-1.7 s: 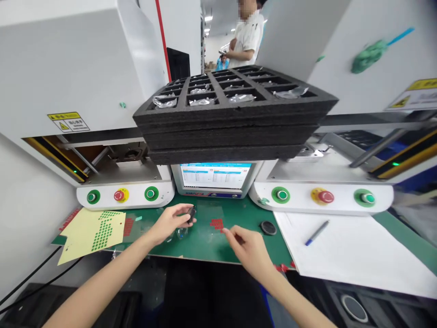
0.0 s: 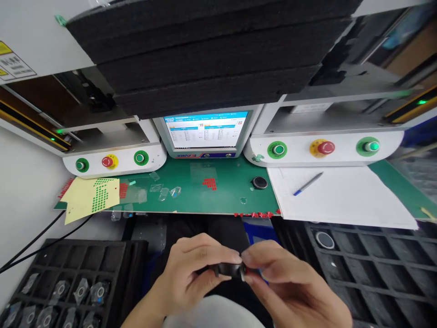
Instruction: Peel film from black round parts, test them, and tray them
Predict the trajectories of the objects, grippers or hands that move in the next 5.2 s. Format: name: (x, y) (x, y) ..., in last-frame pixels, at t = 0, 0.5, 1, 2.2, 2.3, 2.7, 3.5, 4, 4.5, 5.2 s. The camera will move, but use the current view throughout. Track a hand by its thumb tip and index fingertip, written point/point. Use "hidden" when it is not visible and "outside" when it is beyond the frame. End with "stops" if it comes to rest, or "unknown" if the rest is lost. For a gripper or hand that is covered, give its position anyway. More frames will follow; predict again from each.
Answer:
black round watch case: (229, 270) (230, 273) (161, 224) (146, 227) (151, 228) (149, 232) (229, 236) (349, 259) (343, 258) (337, 257)
clear protective film: (164, 194) (164, 194) (164, 194) (159, 213) (158, 220) (158, 233) (226, 237) (345, 260) hidden hidden
left hand: (228, 274)/(245, 261) (223, 270)/(245, 256) (161, 227)/(164, 219) (149, 221)/(155, 224) (152, 221)/(162, 224) (143, 226)/(162, 225) (219, 233)/(217, 214) (248, 222)/(244, 220) (242, 229)/(241, 231) (215, 230)/(218, 232)

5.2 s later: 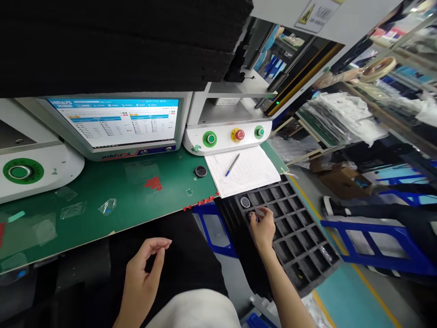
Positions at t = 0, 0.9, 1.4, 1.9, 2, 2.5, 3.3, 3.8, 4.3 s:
right hand: (250, 208)/(255, 205) (251, 197)/(255, 195) (251, 196)/(254, 194) (251, 193)/(255, 192) (252, 193)/(257, 191) (250, 197)/(255, 193) (247, 194)/(251, 192) (263, 194)/(272, 191) (244, 202)/(247, 198)

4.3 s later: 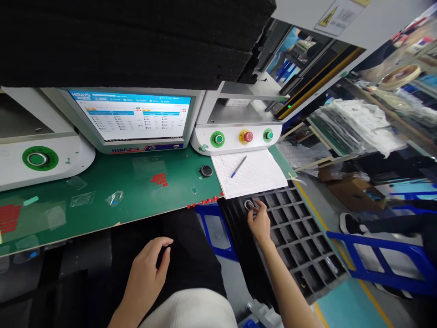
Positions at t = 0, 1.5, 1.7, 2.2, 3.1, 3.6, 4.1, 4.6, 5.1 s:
clear protective film: (82, 199) (82, 199) (82, 199) (77, 211) (180, 250) (249, 211) (257, 200) (254, 200) (251, 204)
left hand: (167, 248)/(173, 243) (127, 252)/(135, 248) outside (83, 207)/(81, 205) (167, 267)/(182, 265) (194, 245)/(202, 249) (196, 238)/(200, 240) (191, 239)/(193, 242) (174, 246)/(177, 245)
right hand: (247, 204)/(251, 201) (174, 269)/(173, 249) (113, 326)/(89, 293) (175, 268)/(168, 254) (188, 242)/(191, 221) (254, 204)/(260, 204) (257, 197)/(260, 195) (251, 205)/(255, 197) (284, 205)/(298, 204)

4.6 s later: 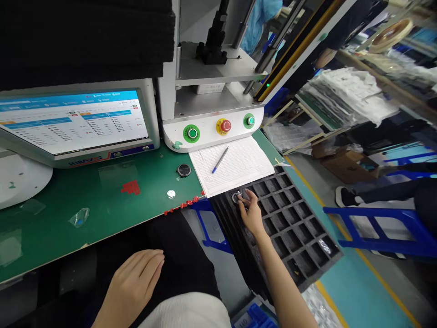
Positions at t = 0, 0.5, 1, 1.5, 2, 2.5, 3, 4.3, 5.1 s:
black round watch case: (184, 170) (184, 170) (186, 174) (142, 273) (130, 296) (132, 317) (126, 311) (94, 276) (95, 288)
left hand: (158, 259)/(165, 259) (140, 269)/(148, 264) (117, 290)/(132, 283) (112, 296)/(146, 282) (116, 318)/(122, 310) outside/(118, 321) outside/(111, 316) (82, 296)/(85, 289) (76, 300)/(90, 298)
right hand: (238, 200)/(242, 191) (267, 201)/(281, 197) (176, 177)/(183, 160) (118, 312)/(134, 242) (129, 307)/(115, 318) outside (118, 324)/outside (138, 303)/(126, 323) (120, 234)/(120, 217)

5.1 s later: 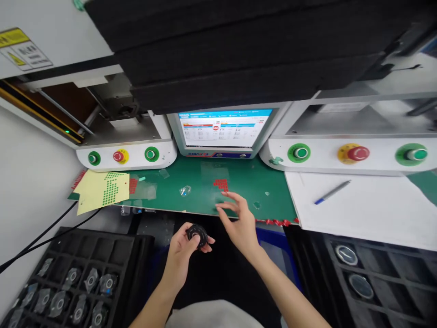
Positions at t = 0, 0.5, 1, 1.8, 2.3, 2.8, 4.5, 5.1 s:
black round watch case: (197, 235) (173, 234) (174, 227) (195, 233) (196, 237) (307, 254) hidden hidden
clear film with blue dot: (185, 190) (178, 193) (172, 227) (187, 235) (192, 237) (318, 253) hidden hidden
left hand: (202, 232)/(202, 238) (178, 228)/(183, 229) (177, 221)/(182, 222) (195, 231)/(204, 225) (196, 233)/(205, 226) (239, 236)/(240, 228) (139, 290)/(147, 280) (77, 276)/(77, 272)
right hand: (221, 208)/(225, 196) (187, 187)/(186, 175) (196, 214)/(206, 194) (208, 232)/(220, 217) (213, 238)/(228, 220) (318, 262)/(343, 264) unknown

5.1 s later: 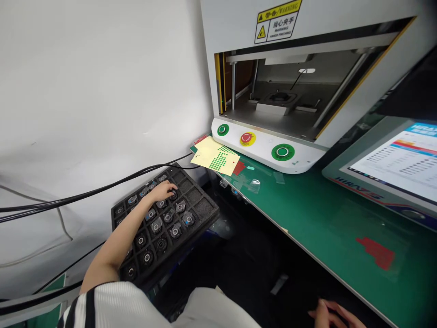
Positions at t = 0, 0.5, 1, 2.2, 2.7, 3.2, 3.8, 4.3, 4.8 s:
clear protective film: (173, 194) (169, 184) (278, 211) hidden hidden (293, 221) (284, 213) stops
clear film with blue dot: (188, 219) (188, 219) (188, 219) (188, 219) (188, 219) (188, 219) (190, 217) (189, 217) (285, 210)
left hand: (177, 190)/(176, 187) (180, 183)/(176, 185) (289, 202)/(275, 206) (283, 201)/(285, 203) (283, 213)/(290, 215) (301, 242)/(309, 228) (193, 216)/(190, 212) (193, 212)/(188, 214) (285, 206)/(278, 206)

